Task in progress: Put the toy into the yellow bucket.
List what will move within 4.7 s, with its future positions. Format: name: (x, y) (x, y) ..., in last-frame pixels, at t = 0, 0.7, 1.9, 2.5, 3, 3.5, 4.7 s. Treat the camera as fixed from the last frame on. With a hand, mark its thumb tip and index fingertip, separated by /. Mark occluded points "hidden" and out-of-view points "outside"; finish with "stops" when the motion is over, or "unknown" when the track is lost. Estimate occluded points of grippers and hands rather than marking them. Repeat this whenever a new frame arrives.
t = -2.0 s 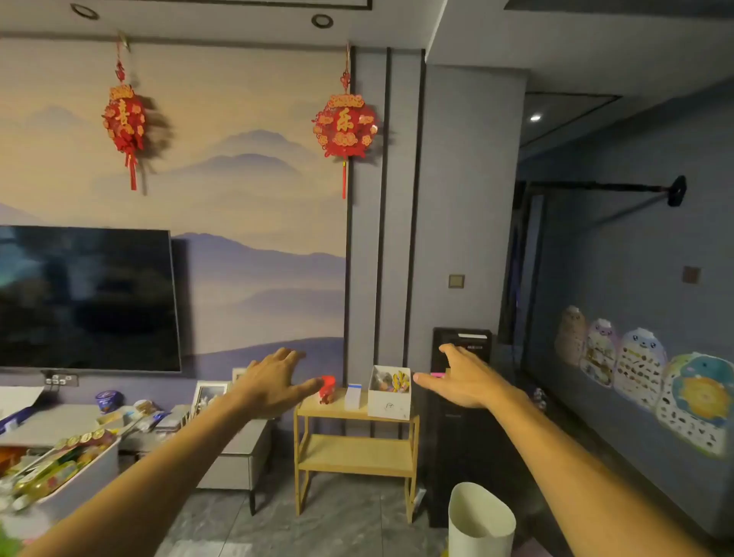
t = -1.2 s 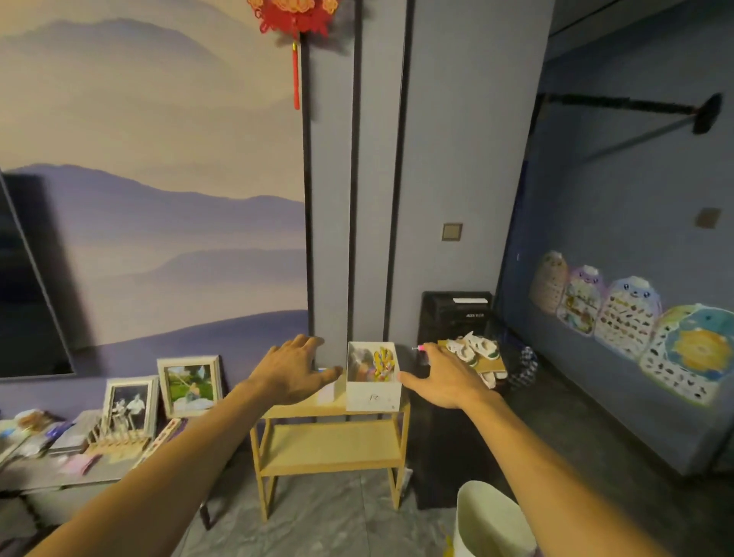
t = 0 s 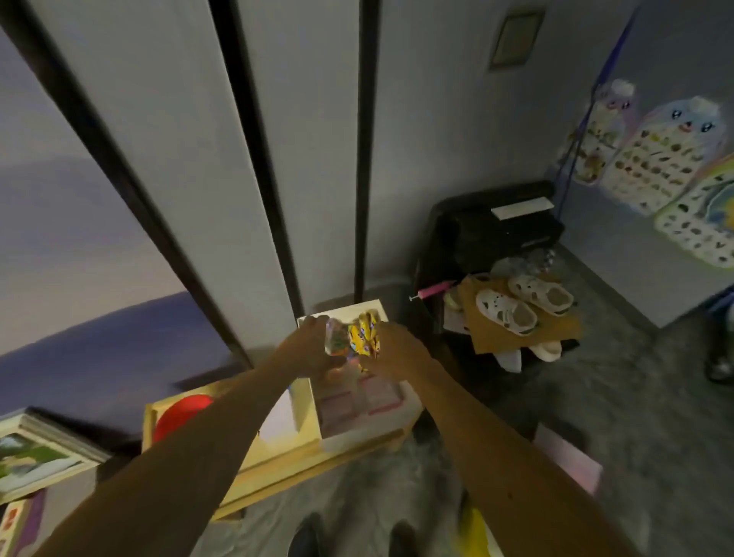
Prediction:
clear crumpled snack bag: (336, 340) (331, 335) (517, 399) (586, 528) (544, 523) (555, 539) (555, 539)
yellow snack wrapper: (365, 335) (359, 344) (574, 435) outside (554, 554) stops
left hand: (352, 361)/(330, 322) (354, 359)/(337, 341) (514, 409)/(512, 370) (579, 541)/(579, 518) (543, 528)/(539, 505) (632, 458)/(610, 386) (354, 362)/(332, 334)
right hand: (351, 355)/(370, 332) (348, 364)/(356, 326) (557, 440)/(594, 415) outside/(611, 534) (559, 548)/(576, 533) (688, 503)/outside (355, 362)/(381, 333)

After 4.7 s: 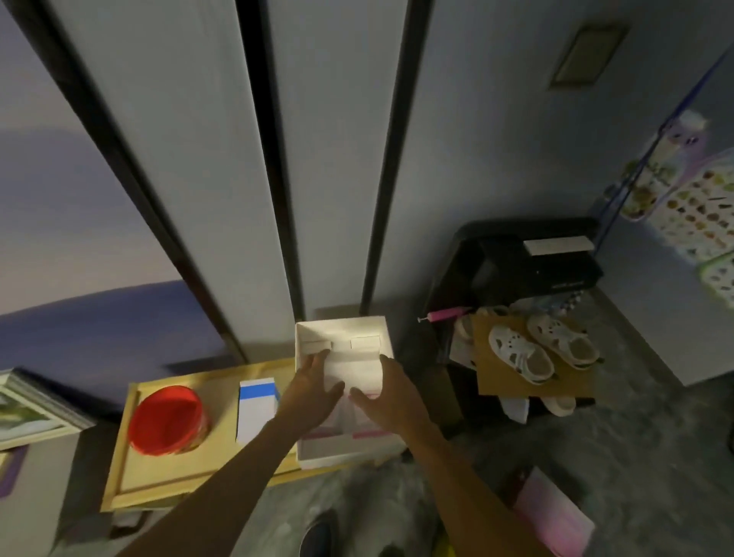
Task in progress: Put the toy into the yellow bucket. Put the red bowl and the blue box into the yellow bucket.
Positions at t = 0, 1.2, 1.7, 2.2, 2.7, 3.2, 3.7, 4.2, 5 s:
pink packet: (325, 427) (344, 337) (506, 385) outside outside outside stops
pink packet: (367, 426) (382, 346) (563, 431) outside outside outside stops
left hand: (345, 385)/(328, 350) (348, 350)/(347, 333) (518, 414)/(520, 402) outside outside outside outside (325, 471)/(296, 366) (166, 440)/(122, 382)
right hand: (346, 386)/(380, 356) (370, 338)/(379, 327) (552, 422)/(586, 414) outside outside outside outside (426, 478)/(490, 389) (206, 416)/(251, 368)

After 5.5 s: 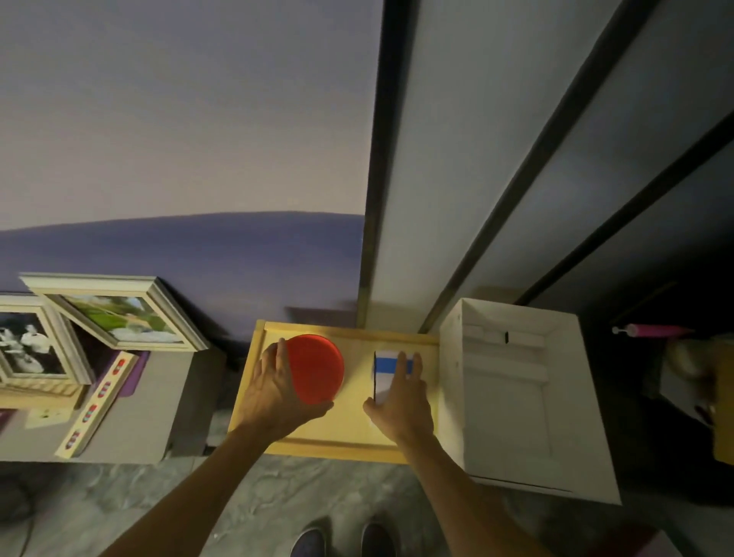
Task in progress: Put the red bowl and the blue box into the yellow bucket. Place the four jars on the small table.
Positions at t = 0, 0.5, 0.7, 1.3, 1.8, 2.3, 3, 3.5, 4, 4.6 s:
red round tub: (311, 369) (356, 300) (438, 310) outside outside outside outside stops
blue and white box: (391, 377) (448, 325) (547, 346) outside outside outside outside outside hidden hidden
left hand: (340, 405)/(282, 333) (391, 359)/(338, 251) (477, 409)/(428, 249) outside outside outside outside unknown
right hand: (363, 397)/(403, 347) (407, 351)/(471, 291) (485, 360)/(588, 307) outside outside outside outside unknown

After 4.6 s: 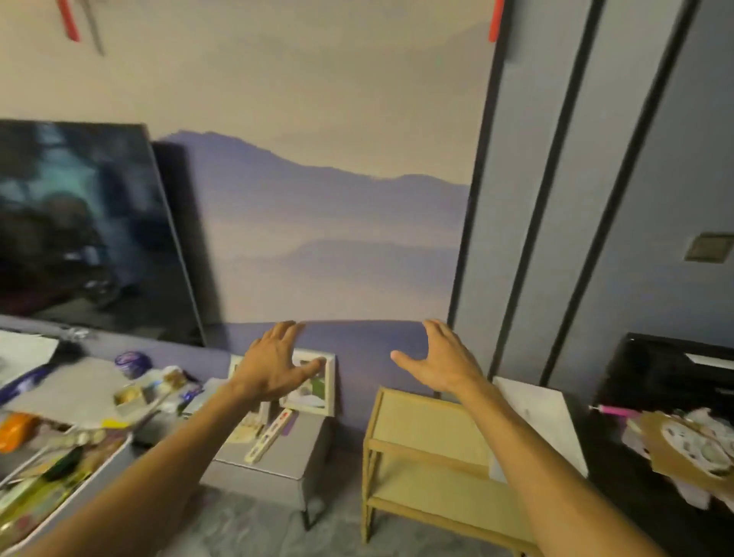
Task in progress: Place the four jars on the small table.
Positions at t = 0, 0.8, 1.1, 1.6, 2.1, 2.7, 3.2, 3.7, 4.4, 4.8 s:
four-pack of gold-lidded jars: hidden (74, 440) (74, 440) (74, 440) (76, 449) (61, 405) (122, 330) (265, 362) (414, 372) (440, 386)
left hand: (324, 357)/(303, 321) outside outside (10, 412)/outside (53, 460)/(63, 438) (35, 421)/(46, 404) (99, 338)/(114, 325) (244, 367)/(253, 354) (394, 374)/(396, 366) (423, 390)/(421, 383)
right hand: (392, 351)/(427, 317) (39, 399)/(85, 360) (32, 388)/(62, 358) (33, 412)/(50, 394) (104, 462)/(108, 441) (79, 410)/(92, 399) (142, 343)/(155, 330) (284, 381)/(306, 366) (435, 385)/(444, 375) (458, 397)/(462, 390)

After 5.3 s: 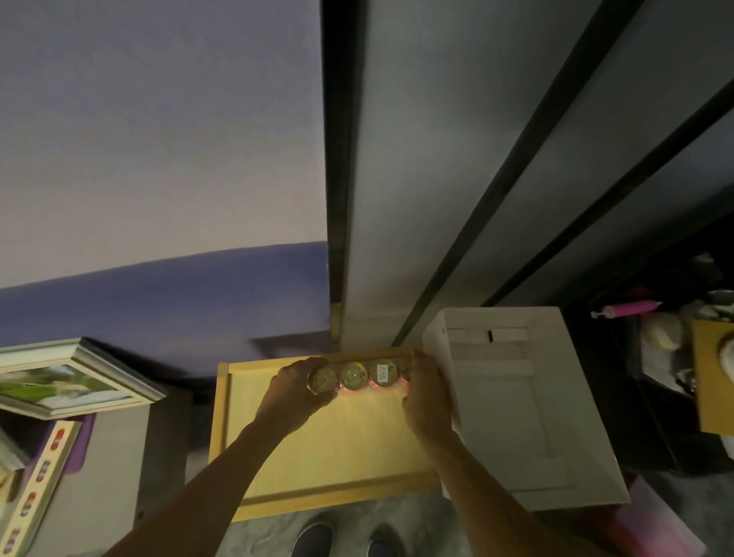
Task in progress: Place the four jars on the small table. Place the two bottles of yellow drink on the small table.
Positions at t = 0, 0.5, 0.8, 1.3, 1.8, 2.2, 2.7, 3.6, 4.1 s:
left hand: (337, 394)/(329, 363) (300, 393)/(273, 349) (3, 478)/outside unknown
right hand: (412, 388)/(410, 363) (343, 368)/(373, 311) (185, 398)/(240, 277) unknown

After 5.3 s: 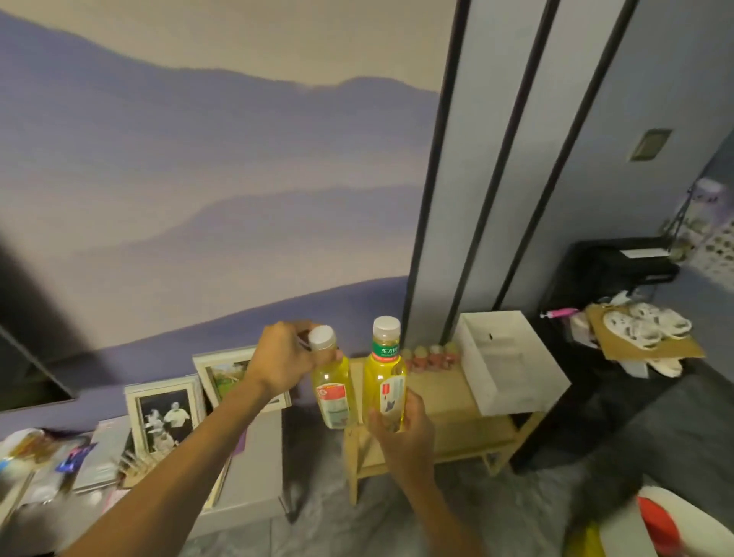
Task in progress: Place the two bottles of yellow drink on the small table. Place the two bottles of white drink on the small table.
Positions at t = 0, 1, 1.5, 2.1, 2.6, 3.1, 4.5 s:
yellow drink bottle: (331, 382) (363, 346) (361, 345) (366, 348) (366, 348) hidden hidden
yellow drink bottle: (385, 379) (381, 359) (383, 357) (387, 357) (395, 357) hidden hidden
left hand: (342, 356)/(327, 338) (370, 343)/(363, 331) (370, 350)/(358, 330) (316, 336)/(282, 316) (67, 507)/outside outside outside
right hand: (371, 407)/(393, 392) (373, 373)/(386, 366) (372, 371)/(392, 361) (355, 336)/(369, 301) (149, 436)/(148, 359) outside outside

